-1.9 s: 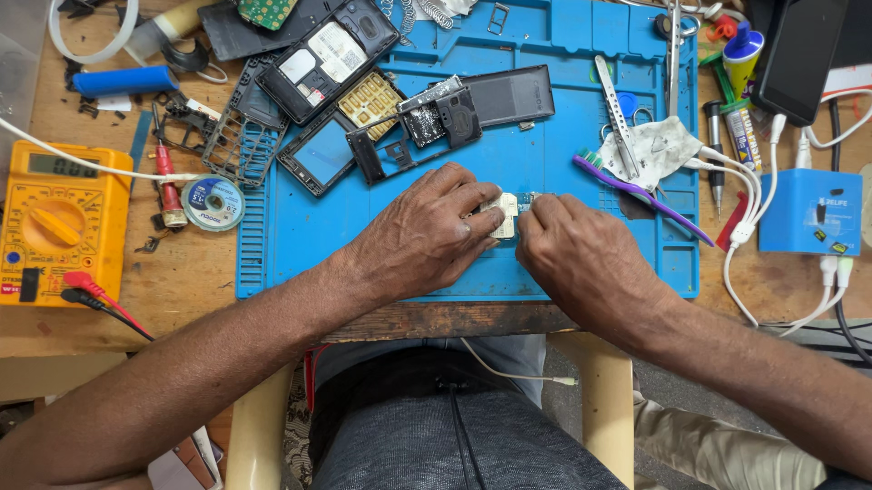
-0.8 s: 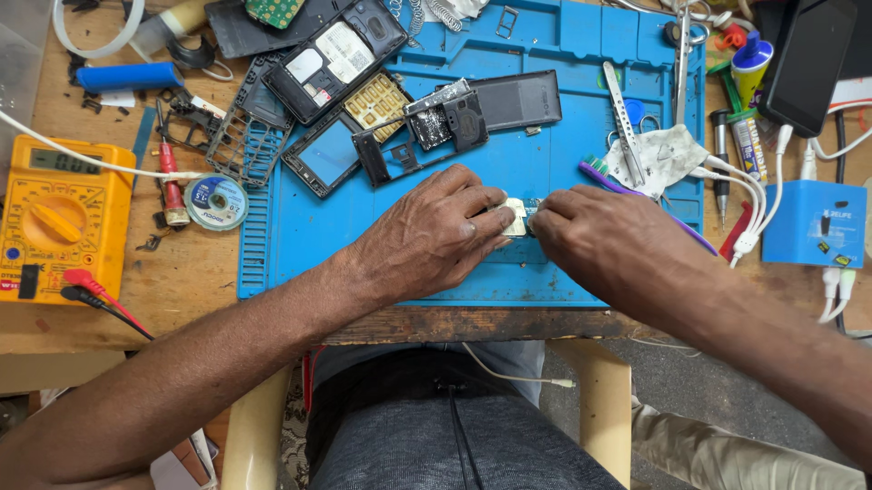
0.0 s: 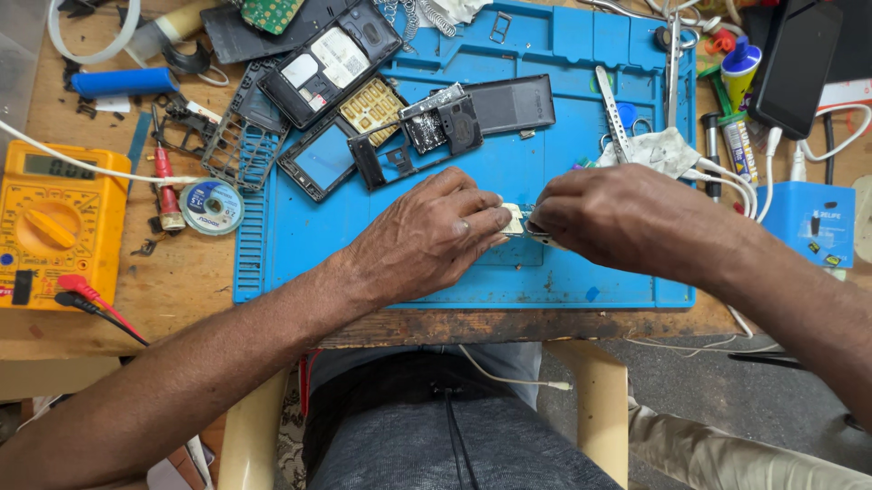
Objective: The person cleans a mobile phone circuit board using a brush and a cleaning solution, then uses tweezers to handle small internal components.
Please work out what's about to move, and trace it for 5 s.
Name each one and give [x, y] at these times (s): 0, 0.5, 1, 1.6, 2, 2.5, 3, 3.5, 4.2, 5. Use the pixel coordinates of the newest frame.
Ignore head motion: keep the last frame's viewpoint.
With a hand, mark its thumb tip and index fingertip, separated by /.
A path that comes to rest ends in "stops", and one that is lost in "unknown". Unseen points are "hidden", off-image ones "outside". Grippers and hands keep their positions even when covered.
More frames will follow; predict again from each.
metal tweezers: [616, 120] [616, 120] [616, 120] [616, 120] [616, 120] [616, 120] [616, 120] [616, 120] [616, 120] [757, 192]
left hand: [501, 247]/[504, 221] [494, 258]/[519, 208] [498, 262]/[517, 214] [498, 239]/[502, 211] [486, 236]/[502, 213] [480, 225]/[502, 208] [481, 223]/[500, 204] [483, 231]/[496, 213] [488, 248]/[507, 206] [490, 237]/[503, 206]
right hand: [551, 232]/[540, 221] [537, 249]/[534, 226] [529, 247]/[538, 233] [561, 238]/[553, 215] [566, 237]/[545, 217] [551, 227]/[535, 214] [557, 223]/[525, 211] [608, 173]/[581, 160] [673, 202]/[678, 188] [673, 201]/[697, 172]

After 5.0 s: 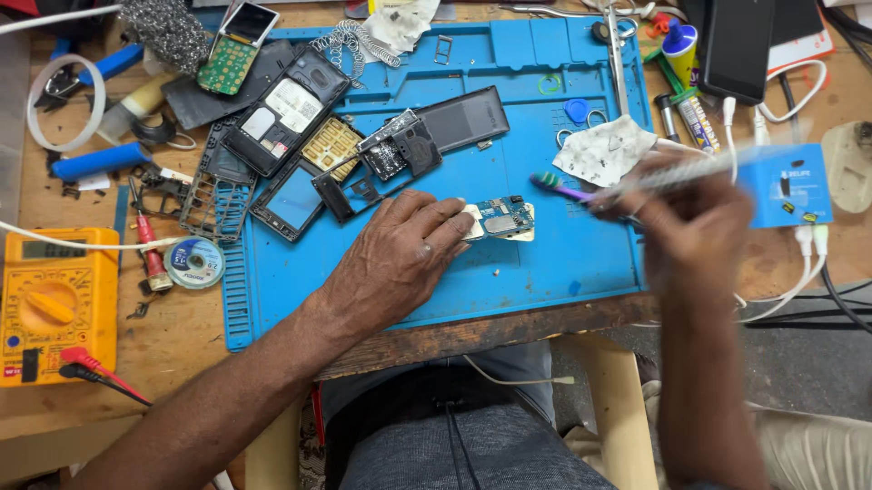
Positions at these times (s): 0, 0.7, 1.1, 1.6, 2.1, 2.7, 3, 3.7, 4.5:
phone circuit board: [484, 219] [480, 221] [479, 219] [480, 219] [478, 219] [481, 222] [478, 222] [483, 234] [492, 242]
metal tweezers: [688, 170] [577, 264] [559, 285] [575, 265] [554, 278] [577, 254] [557, 278] [616, 269] [583, 270]
small metal shield cover: [500, 225] [498, 227] [497, 221] [498, 221] [499, 222] [500, 224] [499, 230] [495, 243] hidden
left hand: [460, 249]/[467, 219] [456, 251]/[468, 221] [462, 248]/[469, 216] [465, 252]/[471, 219] [468, 250]/[471, 219] [458, 257]/[469, 221] [468, 257]/[471, 220] [464, 265]/[474, 217] [469, 266]/[498, 224]
right hand: [622, 189]/[639, 158] [518, 253]/[519, 230] [510, 253]/[513, 232] [519, 248]/[518, 227] [508, 244]/[510, 225] [522, 247]/[516, 225] [518, 245]/[517, 228] [566, 257]/[566, 237] [527, 259]/[527, 246]

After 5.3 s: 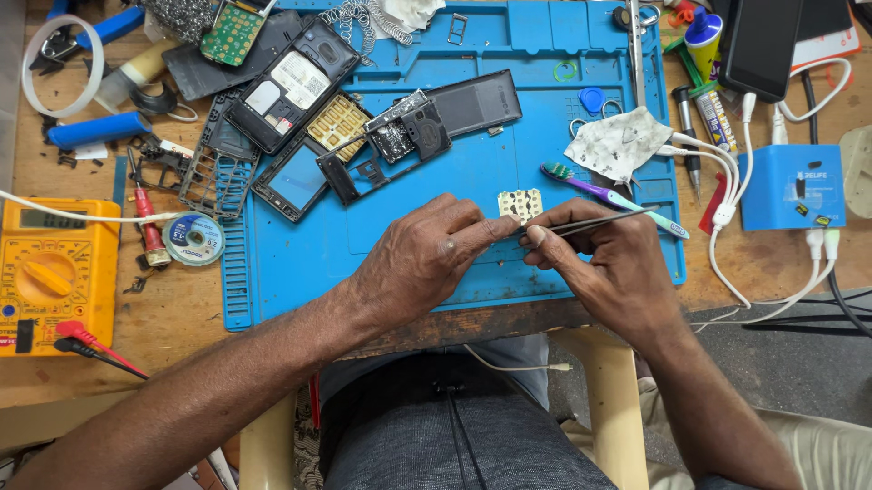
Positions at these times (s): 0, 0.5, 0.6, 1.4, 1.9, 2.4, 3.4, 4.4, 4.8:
phone circuit board: [512, 234] [510, 234] [509, 233] [513, 233] [511, 236] [521, 235] [501, 235] [498, 239] [479, 218]
metal tweezers: [589, 223] [599, 248] [592, 251] [582, 213] [606, 266] [606, 244] [572, 247] [544, 181] [640, 224]
left hand: [479, 243]/[515, 222] [483, 246]/[515, 220] [480, 247]/[513, 219] [474, 245]/[514, 225] [481, 252]/[513, 222] [478, 246]/[514, 226] [484, 249]/[515, 217] [481, 240]/[486, 236] [469, 234]/[487, 196]
right hand: [536, 236]/[532, 232] [542, 248]/[538, 238] [536, 248]/[533, 238] [537, 232]/[530, 228] [551, 255]/[548, 244] [553, 245]/[548, 236] [524, 252]/[521, 235] [507, 225]/[524, 233] [611, 186]/[613, 218]

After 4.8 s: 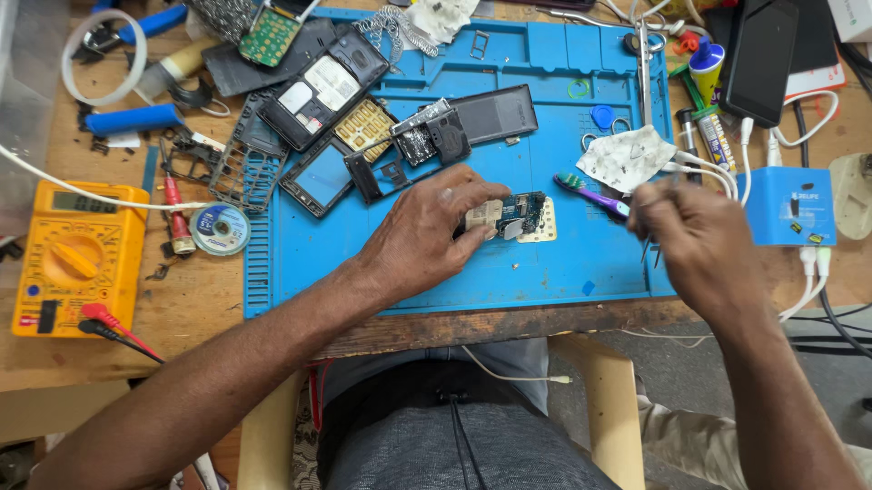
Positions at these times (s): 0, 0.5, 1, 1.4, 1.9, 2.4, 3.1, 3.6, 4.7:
phone circuit board: [496, 216] [493, 216] [493, 215] [496, 212] [494, 213] [493, 209] [457, 194] stops
metal tweezers: [654, 225] [636, 200] [618, 176] stops
purple toothbrush: [616, 206] [616, 206] [616, 206] [632, 185] [635, 178] [634, 199] [635, 212] hidden [594, 214]
small metal shield cover: [514, 229] [545, 232] [574, 235] [549, 214] stops
left hand: [485, 233]/[503, 197] [481, 245]/[497, 185] [479, 244]/[489, 196] [480, 244]/[493, 196] [480, 242]/[490, 193] [481, 242]/[487, 196] [459, 257]/[444, 174] outside unknown
right hand: [625, 189]/[626, 221] [517, 248]/[510, 216] [575, 239]/[575, 217] [634, 206]/[634, 180] [617, 226]/[612, 194] [622, 233]/[628, 198] [619, 246]/[626, 192] [621, 242]/[629, 206] [568, 217]/[588, 161]

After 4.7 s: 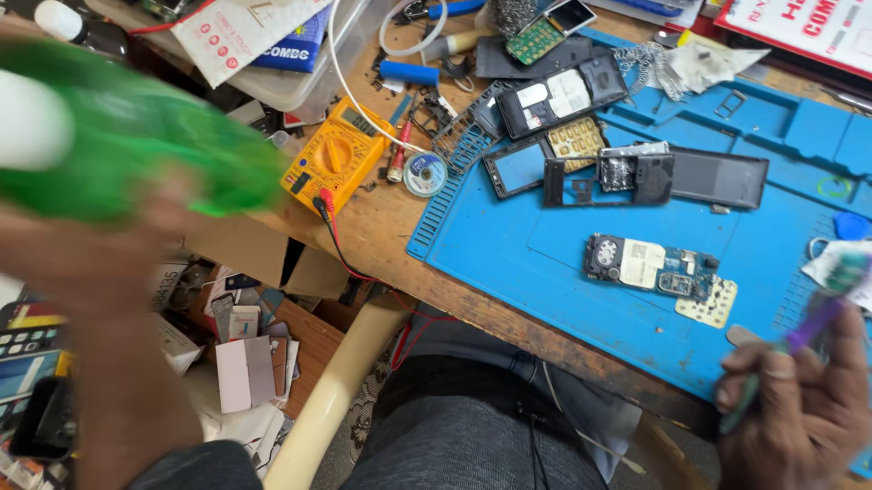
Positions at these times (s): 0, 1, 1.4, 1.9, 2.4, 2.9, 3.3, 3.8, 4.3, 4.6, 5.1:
phone circuit board: [651, 267] [651, 267] [651, 267] [651, 267] [651, 267] [651, 267] [664, 280] [670, 278] [667, 275] stops
purple toothbrush: [797, 340] [534, 203] [536, 209] [664, 265] [791, 355] [750, 323] [770, 329] [746, 319] [728, 313] [725, 326] [738, 314]
green spray bottle: hidden [480, 180] [482, 177] [160, 163] [93, 81] hidden hidden hidden hidden hidden hidden
right hand: [770, 352]/[825, 306] [515, 259]/[536, 163] [520, 262]/[542, 164] [650, 301]/[682, 231] [770, 356]/[750, 364] [741, 339]/[746, 314] [751, 338]/[760, 318] [736, 341]/[729, 313] [734, 341]/[731, 315] [723, 340]/[722, 318] [734, 343]/[726, 311]

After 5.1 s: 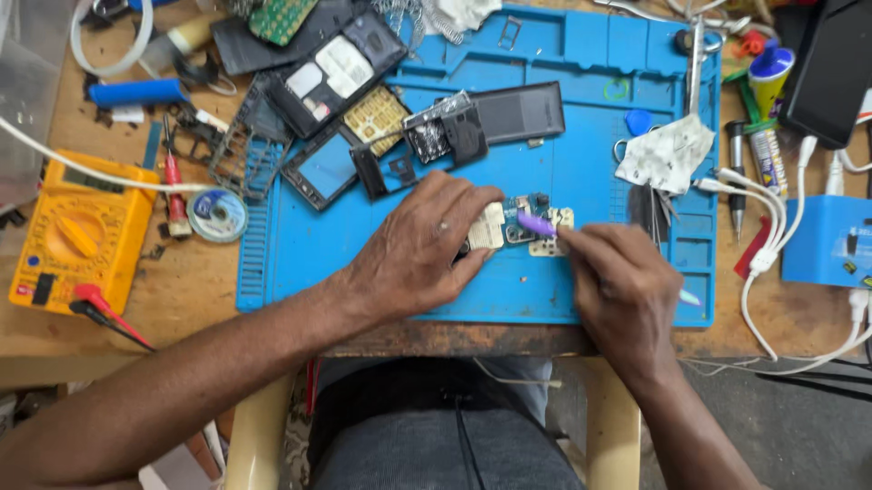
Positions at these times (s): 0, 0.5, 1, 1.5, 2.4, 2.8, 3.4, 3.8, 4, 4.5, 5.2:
purple toothbrush: [570, 241] [554, 239] [562, 231] [575, 225] [555, 234] [557, 239] [567, 261] [556, 246] [555, 247] [559, 257] [543, 267]
left hand: [487, 252]/[499, 193] [486, 251]/[498, 193] [484, 256]/[500, 196] [484, 255]/[500, 197] [483, 254]/[496, 194] [481, 252]/[495, 194] [497, 273]/[484, 247] [495, 273]/[480, 251] [494, 272]/[481, 251] [493, 273]/[480, 252] [498, 270]/[483, 239]
right hand: [569, 256]/[558, 232] [562, 249]/[554, 228] [570, 240]/[556, 222] [575, 231]/[559, 214] [574, 236]/[550, 221] [574, 245]/[550, 226] [567, 269]/[552, 238] [570, 268]/[549, 235] [572, 276]/[549, 240] [565, 269]/[542, 238] [551, 276]/[530, 245]

